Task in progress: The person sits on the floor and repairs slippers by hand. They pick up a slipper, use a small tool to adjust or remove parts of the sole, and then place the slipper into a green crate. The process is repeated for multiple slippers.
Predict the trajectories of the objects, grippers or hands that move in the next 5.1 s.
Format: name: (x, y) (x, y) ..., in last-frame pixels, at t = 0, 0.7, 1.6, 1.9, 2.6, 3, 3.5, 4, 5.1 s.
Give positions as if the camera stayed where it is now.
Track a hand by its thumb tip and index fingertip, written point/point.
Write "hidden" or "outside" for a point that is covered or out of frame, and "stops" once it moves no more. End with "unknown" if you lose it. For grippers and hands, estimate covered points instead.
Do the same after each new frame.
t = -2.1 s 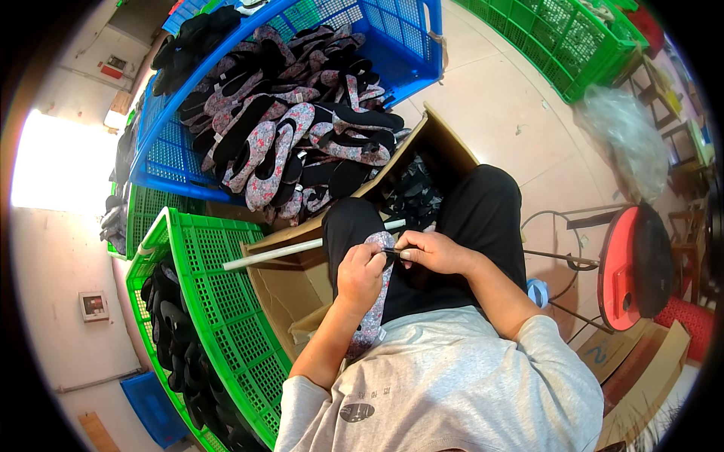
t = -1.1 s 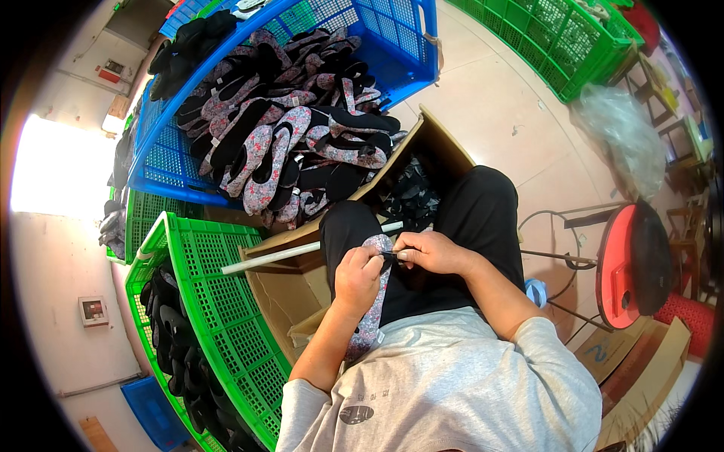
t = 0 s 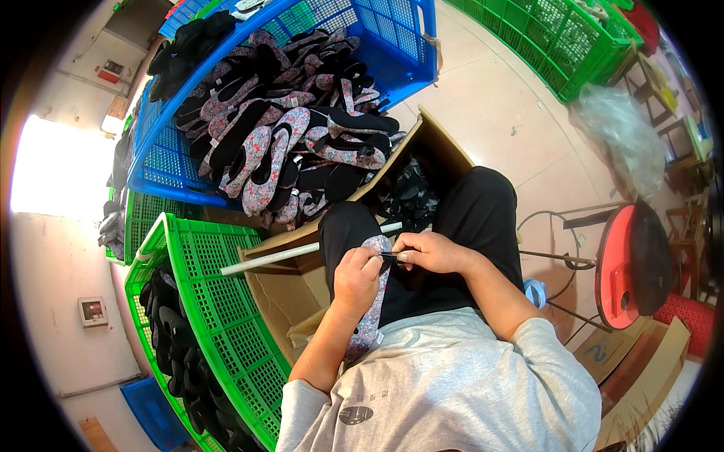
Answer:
black slipper with floral lining: (370, 303) (369, 302) (369, 303) (367, 300) (361, 296) (367, 307) (380, 296) (380, 292) (363, 305)
small black thread snips: (393, 254) (402, 239) (394, 247) (393, 246) (399, 246) (391, 236) (391, 224) (394, 226) (374, 244)
left hand: (380, 263)/(378, 263) (379, 261)/(376, 258) (372, 264)/(364, 254) (363, 257)/(354, 247) (362, 221)/(354, 187) (381, 264)/(375, 234) (382, 243)/(379, 235) (372, 249)/(374, 230) (351, 279)/(356, 270)
right hand: (400, 256)/(401, 256) (404, 239)/(400, 239) (382, 264)/(393, 243) (388, 258)/(394, 239) (391, 258)/(395, 242) (386, 255)/(395, 234) (395, 236)/(396, 215) (403, 243)/(389, 210) (367, 269)/(352, 238)

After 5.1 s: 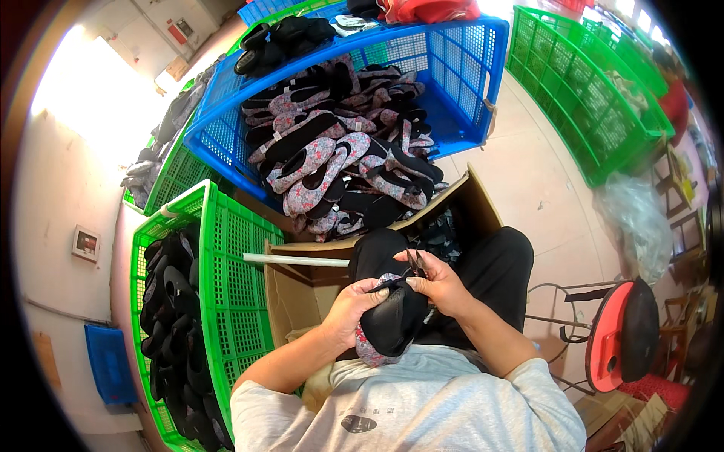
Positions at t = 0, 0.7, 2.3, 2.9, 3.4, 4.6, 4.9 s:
small black thread snips: (416, 266) (395, 279) (427, 286) (415, 295) (412, 294) (402, 269) (402, 269)
left hand: (385, 292)/(391, 286) (369, 310)/(397, 311) (397, 284)/(396, 277) (396, 287)/(384, 284) (386, 275)/(382, 265) (388, 257)/(384, 257) (389, 255)/(386, 256)
right hand: (405, 285)/(398, 257) (386, 297)/(373, 272) (414, 299)/(410, 288) (407, 303)/(417, 305) (404, 302)/(414, 304) (405, 274)/(411, 272) (404, 274)/(410, 272)

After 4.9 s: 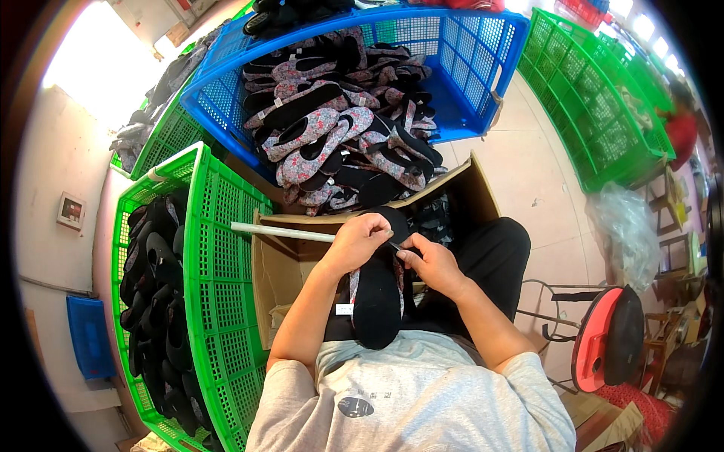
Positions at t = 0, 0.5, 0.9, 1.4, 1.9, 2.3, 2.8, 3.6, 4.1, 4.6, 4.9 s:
small black thread snips: (399, 249) (415, 262) (413, 268) (410, 271) (418, 276) (414, 273) stops
left hand: (388, 234)/(384, 234) (416, 210)/(418, 206) (356, 205)/(358, 200) (355, 266)/(345, 253) (346, 279)/(340, 272) (355, 276)/(348, 271) (366, 239)/(363, 236) (368, 201)/(370, 197) (363, 233)/(362, 229) (346, 246)/(346, 242) (348, 270)/(344, 262)
right hand: (401, 254)/(407, 253) (400, 271)/(412, 256) (399, 277)/(408, 267) (399, 279)/(407, 269) (407, 282)/(414, 279) (400, 279)/(406, 279) stops

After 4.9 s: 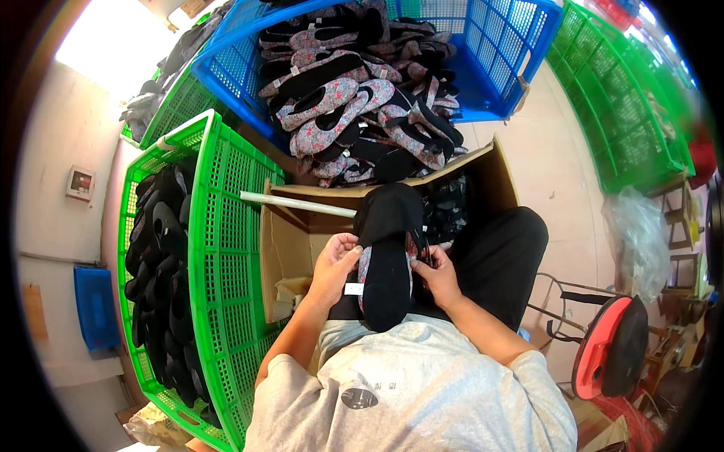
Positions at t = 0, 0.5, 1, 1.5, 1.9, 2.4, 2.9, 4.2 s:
small black thread snips: (425, 252) (428, 255) (443, 263) (386, 289) (368, 287) (389, 300) (396, 313) hidden
left hand: (358, 248)/(354, 239) (364, 292)/(361, 283) (352, 287)/(346, 288) (347, 280)/(344, 287) (350, 281)/(347, 285) (333, 255)/(329, 258) (460, 205)/(468, 199) (408, 313)/(418, 310)
right hand: (413, 263)/(419, 258) (416, 261)/(423, 256) (430, 267)/(437, 261) (388, 299)/(387, 281) (375, 295)/(378, 281) (385, 317)/(378, 296) (387, 324)/(379, 307) (394, 317)/(385, 312)

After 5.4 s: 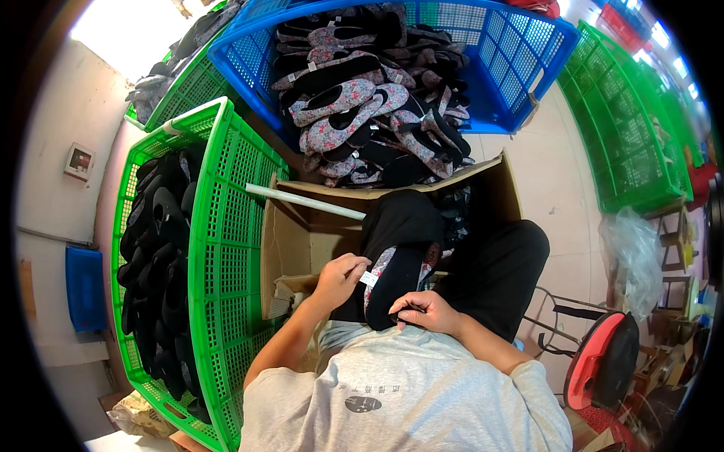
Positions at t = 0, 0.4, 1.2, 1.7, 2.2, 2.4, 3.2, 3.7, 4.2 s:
black slipper with floral lining: (396, 273) (406, 275) (408, 241) (385, 227) (477, 218) (476, 240) (417, 276) (419, 259) (410, 236)
small black thread snips: (411, 308) (417, 303) (450, 283) (440, 259) (515, 233) (512, 250) (439, 271) (421, 240) (434, 213)
left hand: (365, 267)/(367, 263) (390, 283)/(391, 280) (392, 231)/(394, 230) (377, 215)/(380, 219) (461, 204)/(466, 204) (457, 221)/(461, 224) (405, 259)/(397, 260) (405, 247)/(402, 243) (398, 253)/(390, 245)
right hand: (401, 315)/(392, 314) (407, 308)/(398, 309) (446, 289)/(438, 279) (427, 271)/(428, 245) (495, 249)/(506, 236) (486, 256)/(496, 246) (420, 281)/(428, 276) (408, 249)/(418, 247) (415, 214)/(421, 217)

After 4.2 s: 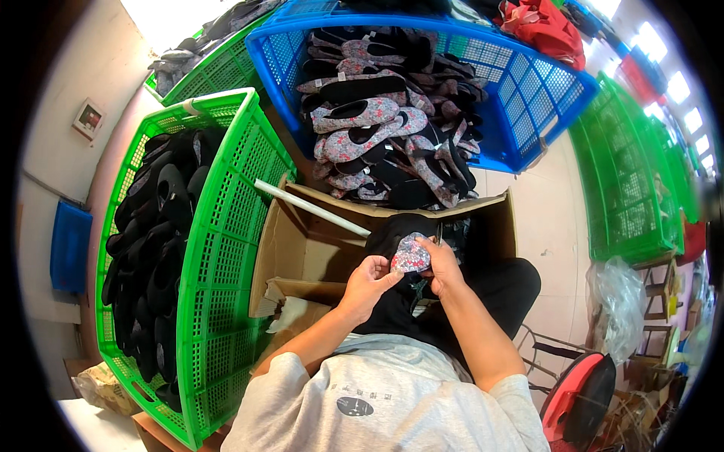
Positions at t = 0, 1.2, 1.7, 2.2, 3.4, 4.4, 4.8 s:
black slipper with floral lining: (412, 258) (407, 264) (404, 260) (408, 264) (398, 253) (388, 268) (383, 269)
small black thread snips: (438, 240) (441, 251) (428, 259) (454, 267) (416, 266) (436, 286) (445, 278)
left hand: (399, 272)/(391, 264) (391, 270)/(383, 270) (386, 254)/(385, 246) (402, 277)/(405, 256) (382, 225)/(382, 213) (353, 219)/(381, 205) (362, 222)/(366, 197)
right hand: (419, 237)/(424, 241) (424, 247)/(424, 256) (411, 256)/(414, 262) (443, 267)/(446, 258) (416, 274)/(418, 266) (420, 295)/(417, 286) (436, 281)/(429, 273)

